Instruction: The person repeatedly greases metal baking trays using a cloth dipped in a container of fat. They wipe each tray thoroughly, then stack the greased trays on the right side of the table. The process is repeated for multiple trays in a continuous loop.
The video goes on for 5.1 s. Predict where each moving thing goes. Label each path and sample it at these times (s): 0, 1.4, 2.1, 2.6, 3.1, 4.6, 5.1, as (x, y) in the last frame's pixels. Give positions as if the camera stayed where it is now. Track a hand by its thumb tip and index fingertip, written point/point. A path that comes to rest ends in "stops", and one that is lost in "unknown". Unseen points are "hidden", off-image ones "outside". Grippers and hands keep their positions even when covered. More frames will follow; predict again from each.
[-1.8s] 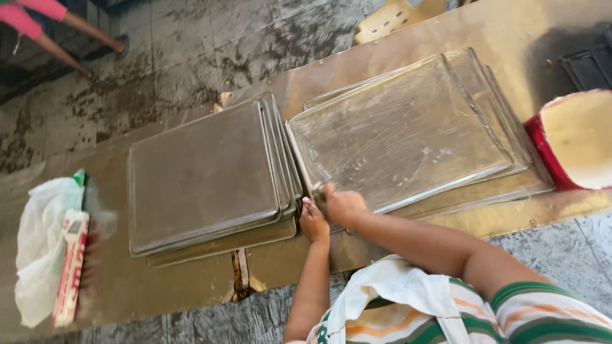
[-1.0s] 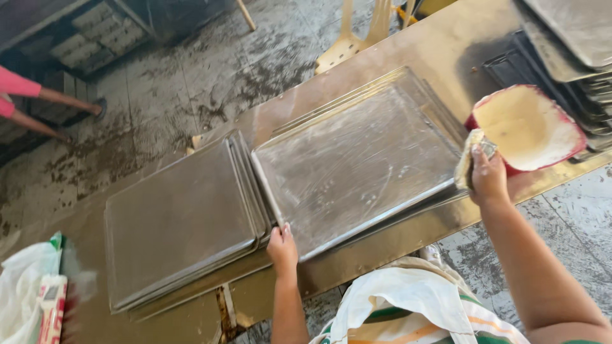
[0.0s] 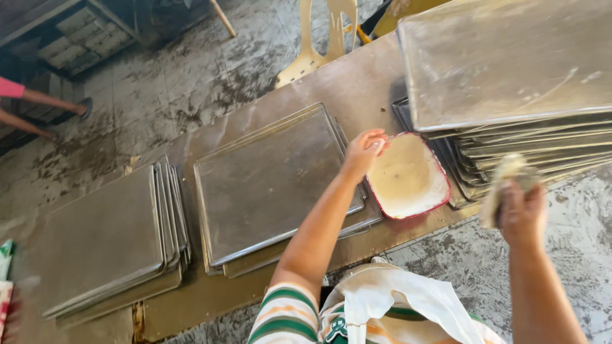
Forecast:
greasy folded cloth: (505, 187) (260, 200) (207, 219) (253, 134) (260, 165) (315, 137) (205, 241)
metal baking tray: (273, 183) (274, 186) (261, 184) (263, 177) (270, 183) (249, 187) (254, 190)
left hand: (380, 143)/(382, 134) (216, 240)/(217, 247) (212, 237)/(217, 245) (212, 235)/(216, 244) (216, 238)/(217, 247) (213, 238)/(215, 250) (202, 240)/(210, 243)
right hand: (510, 180)/(518, 173) (259, 205)/(274, 188) (207, 225)/(219, 211) (251, 139)/(263, 124) (261, 170)/(265, 170) (307, 138)/(327, 124) (207, 247)/(219, 236)

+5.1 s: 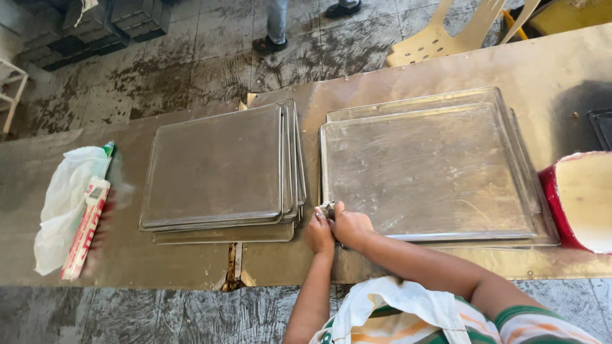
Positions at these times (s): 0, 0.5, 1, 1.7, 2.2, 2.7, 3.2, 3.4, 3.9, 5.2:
greasy folded cloth: (328, 210) (510, 177) (474, 149) (494, 220) (563, 232) outside outside outside (552, 187) (510, 145)
metal baking tray: (423, 174) (414, 172) (406, 168) (413, 191) (446, 202) outside outside outside outside hidden
metal baking tray: hidden hidden hidden hidden hidden (435, 158) (435, 158) (435, 158) (435, 158) (441, 145)
left hand: (319, 208)/(321, 212) (323, 211)/(322, 222) (321, 213)/(321, 223) (317, 209)/(315, 217) (315, 215)/(313, 218) (445, 164)/(442, 167) (597, 135)/(602, 135) (500, 155)/(494, 150) (345, 207)/(332, 214) (357, 197)/(349, 194)
right hand: (332, 217)/(343, 209) (507, 181)/(532, 177) (465, 157)/(487, 151) (491, 221)/(518, 226) (567, 225)/(570, 230) outside outside outside (547, 197)/(568, 180) (490, 150)/(521, 143)

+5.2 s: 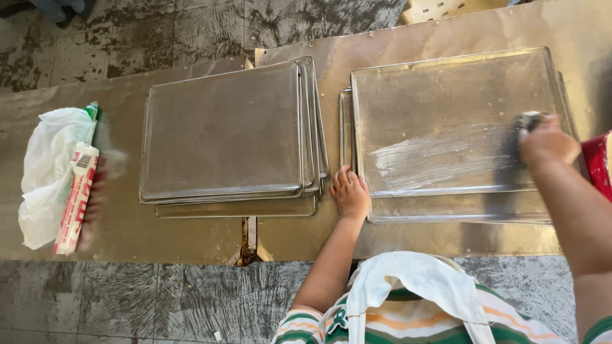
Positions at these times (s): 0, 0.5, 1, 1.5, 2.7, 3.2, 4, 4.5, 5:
greasy folded cloth: (531, 124) (361, 114) (361, 139) (473, 88) (388, 96) (439, 127) (385, 172) (542, 134) outside
metal baking tray: (457, 121) (461, 117) (462, 118) (447, 125) (460, 131) (463, 137) (457, 141) (444, 142) (490, 158)
left hand: (362, 176)/(352, 172) (361, 172)/(355, 172) (355, 161)/(348, 161) (354, 170)/(348, 172) (351, 173)/(348, 177) (354, 174)/(351, 177) (348, 176)/(345, 180) (346, 174)/(343, 178) (349, 180)/(348, 181)
right hand: (508, 129)/(542, 122) (362, 122)/(375, 99) (366, 144)/(380, 129) (469, 96)/(481, 90) (381, 95)/(399, 89) (448, 141)/(452, 135) (386, 185)/(406, 171) (537, 142)/(577, 130) outside

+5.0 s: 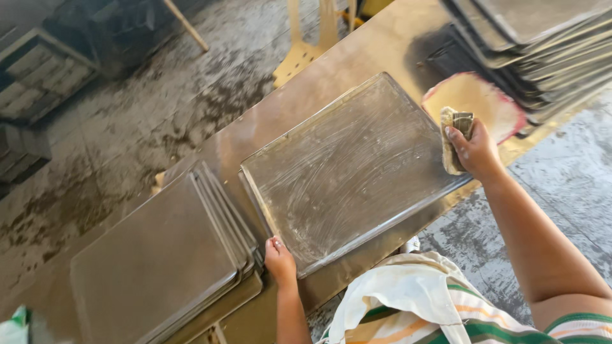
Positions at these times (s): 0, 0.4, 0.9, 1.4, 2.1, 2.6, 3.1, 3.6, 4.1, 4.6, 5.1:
greasy folded cloth: (455, 138) outside outside (482, 120) (436, 115) (306, 211) (332, 208) (286, 136) (364, 110) (386, 110) (288, 209)
metal baking tray: (354, 172) (608, 48) outside outside stops
metal baking tray: hidden (297, 203) (297, 203) (297, 203) (357, 160) (383, 149) (383, 148) (382, 152) (375, 161) (370, 160) (375, 153)
left hand: (275, 239)/(277, 240) (353, 164)/(358, 167) (459, 59)/(447, 60) (344, 168)/(332, 166) (302, 223)/(293, 228) (299, 222)/(288, 215) (299, 220)/(287, 208) (298, 224)/(287, 203) (301, 226)/(288, 205) (299, 226)/(286, 209) (297, 221)/(289, 214)
right hand: (449, 129)/(457, 126) outside outside (480, 123)/(491, 110) (442, 125)/(456, 106) (312, 214)/(318, 201) (338, 209)/(340, 196) (287, 141)/(294, 127) (367, 114)/(371, 107) (391, 114)/(399, 106) (295, 217)/(302, 208)

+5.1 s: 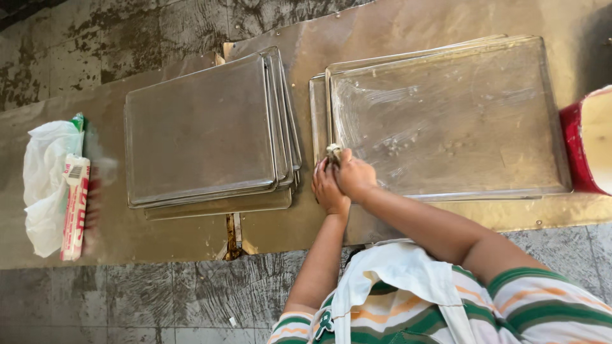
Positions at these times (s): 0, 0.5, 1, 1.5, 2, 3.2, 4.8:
greasy folded cloth: (334, 155) (537, 131) (539, 137) (353, 163) (527, 149) outside hidden
metal baking tray: (445, 124) (431, 125) (435, 120) (448, 117) (439, 123) outside hidden
left hand: (339, 171)/(333, 162) (334, 177)/(334, 164) (335, 178)/(334, 161) (337, 177)/(336, 160) (338, 166)/(336, 165) (468, 95)/(455, 75) (339, 173)/(333, 171)
right hand: (337, 166)/(348, 159) (533, 144)/(554, 134) (540, 152)/(555, 138) (363, 174)/(365, 168) (519, 157)/(551, 154) outside unknown

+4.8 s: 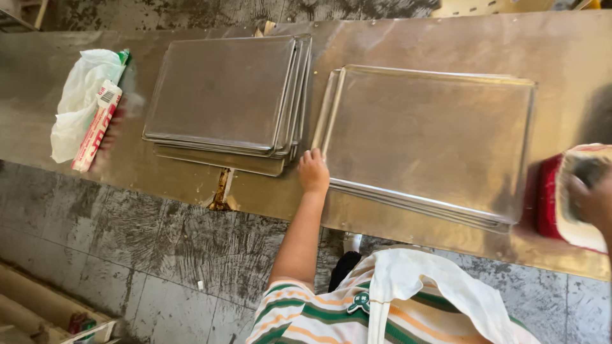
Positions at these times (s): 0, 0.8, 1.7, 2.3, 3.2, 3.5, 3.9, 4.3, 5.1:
greasy folded cloth: hidden (467, 148) (361, 63) (474, 99) (363, 145) (506, 146) (380, 147) (492, 170) (351, 91)
metal baking tray: (427, 141) (411, 120) (412, 112) (420, 124) (419, 123) (418, 120) (427, 120) (427, 116) (419, 119)
left hand: (324, 157)/(319, 154) (331, 149)/(327, 141) (332, 155)/(334, 129) (332, 154)/(329, 132) stops

